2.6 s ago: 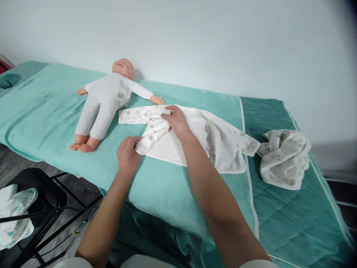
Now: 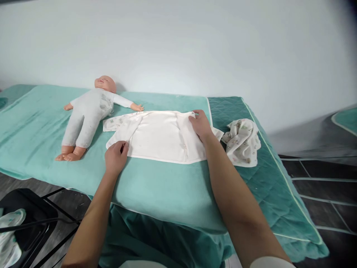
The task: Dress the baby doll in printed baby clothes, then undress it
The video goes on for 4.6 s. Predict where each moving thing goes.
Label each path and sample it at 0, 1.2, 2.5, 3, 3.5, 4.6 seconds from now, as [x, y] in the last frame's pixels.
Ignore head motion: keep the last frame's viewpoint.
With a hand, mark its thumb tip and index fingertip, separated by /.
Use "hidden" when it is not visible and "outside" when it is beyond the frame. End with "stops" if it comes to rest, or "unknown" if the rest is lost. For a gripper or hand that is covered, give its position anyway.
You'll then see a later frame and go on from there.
baby doll: [90, 109] [90, 109] [95, 111] [141, 119] [159, 130] [168, 139]
printed baby shirt: [162, 136] [157, 139] [157, 139] [157, 139] [157, 139] [147, 140]
left hand: [126, 144]/[127, 145] [129, 148]/[130, 152] [82, 113]/[91, 118] [127, 121]/[132, 117] [139, 126]/[145, 135] [123, 121]/[123, 122]
right hand: [190, 117]/[191, 112] [172, 124]/[175, 116] [102, 89]/[112, 91] [151, 88]/[159, 85] [159, 100]/[167, 94] [133, 120]/[143, 119]

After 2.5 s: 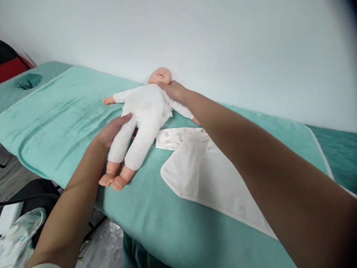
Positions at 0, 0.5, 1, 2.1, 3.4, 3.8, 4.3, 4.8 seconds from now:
baby doll: [145, 112] [242, 151] [263, 174] [275, 192] [265, 175] [250, 168] [249, 164] [247, 159]
printed baby shirt: [220, 175] [220, 175] [220, 175] [209, 169] [208, 168] [282, 198] [263, 190] hidden
left hand: [133, 115]/[139, 122] [252, 167]/[230, 146] [238, 164]/[231, 173] [190, 139]/[188, 140] [218, 139]/[215, 142] [252, 123]/[252, 128] outside/[348, 167] [333, 176]/[344, 165]
right hand: [158, 82]/[164, 85] [264, 97]/[261, 92] [264, 120]/[271, 109] [213, 144]/[220, 142] [331, 166]/[309, 151] [309, 171]/[290, 145] unknown

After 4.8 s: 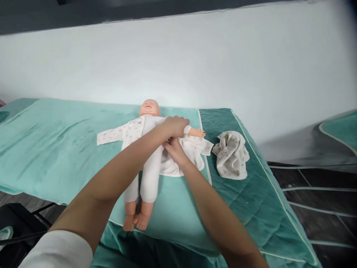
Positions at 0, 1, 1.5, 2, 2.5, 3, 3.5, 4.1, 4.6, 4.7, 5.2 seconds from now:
baby doll: [148, 138] [143, 139] [143, 138] [144, 149] stops
printed baby shirt: hidden hidden [168, 150] [149, 139] [143, 140] [144, 141] [145, 143] [151, 140] stops
left hand: [181, 135]/[187, 128] [168, 128]/[172, 126] [170, 132]/[173, 127] [150, 118]/[147, 117] [125, 137]/[126, 136] [125, 170]/[127, 165] [120, 166]/[117, 168] [113, 158]/[117, 151] [114, 146]/[117, 143] stops

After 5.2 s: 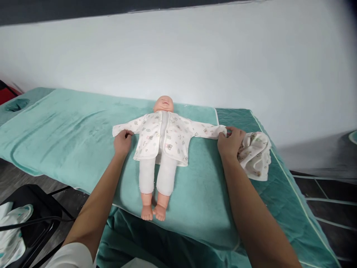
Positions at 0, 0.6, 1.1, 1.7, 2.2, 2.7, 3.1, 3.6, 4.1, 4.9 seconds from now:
baby doll: [161, 143] [163, 144] [162, 136] stops
printed baby shirt: [163, 136] [165, 136] [166, 129] [167, 129] [167, 129] [166, 128] stops
left hand: [128, 136]/[132, 135] [144, 128]/[147, 131] [150, 120]/[154, 122] [131, 119]/[139, 119] [129, 119]/[131, 119] [124, 123]/[120, 119] [125, 122]/[119, 119] [120, 121]/[119, 117] [133, 128]/[138, 125] [145, 148]/[146, 137]
right hand: [221, 133]/[225, 128] [183, 132]/[180, 130] [184, 126]/[184, 124] [195, 128]/[194, 126] [197, 130]/[198, 129] [186, 135]/[188, 135] [194, 129]/[195, 133] [175, 112]/[176, 115] [162, 122]/[164, 114] [186, 153]/[187, 149]

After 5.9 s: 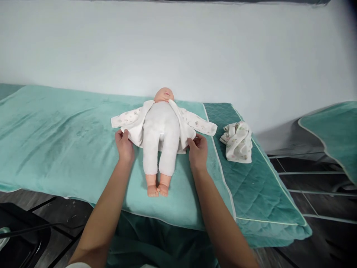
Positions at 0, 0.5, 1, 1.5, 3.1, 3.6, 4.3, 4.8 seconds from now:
printed baby pants: [238, 141] [238, 141] [231, 149] [208, 173] [149, 167] [149, 167] [155, 183] [133, 174]
left hand: [126, 130]/[125, 132] [138, 136]/[141, 131] [167, 189]/[170, 176] [165, 180]/[169, 173] [143, 161]/[144, 148] [141, 160]/[143, 151] [156, 174]/[154, 142] [123, 143]/[117, 138]
right hand: [188, 138]/[192, 135] [215, 139]/[220, 130] [234, 143]/[237, 141] [224, 164]/[219, 161] unknown

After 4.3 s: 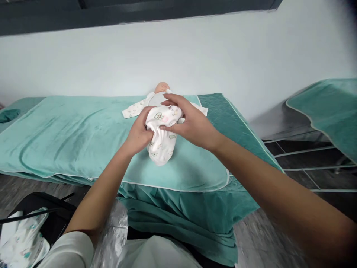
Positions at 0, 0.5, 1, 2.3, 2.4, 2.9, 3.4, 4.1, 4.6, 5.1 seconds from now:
printed baby pants: [162, 132] [148, 129] [135, 154] [148, 127] [144, 124] [157, 134] [154, 132] [166, 130] [158, 133] [157, 134]
left hand: [162, 129]/[159, 110] [140, 114]/[135, 112] [153, 115]/[155, 118] [153, 102]/[148, 103] [151, 95]/[142, 97] [153, 108]/[148, 95] [151, 91]/[149, 97] [172, 130]/[169, 126] [160, 107]/[161, 108] [159, 109]/[164, 105]
right hand: [159, 126]/[159, 104] [177, 108]/[175, 110] [153, 138]/[135, 132] [164, 115]/[165, 100] [162, 112]/[166, 97] [158, 91]/[172, 91] [157, 112]/[165, 114] [165, 92]/[167, 99] [161, 107]/[163, 111] [160, 124]/[158, 123]

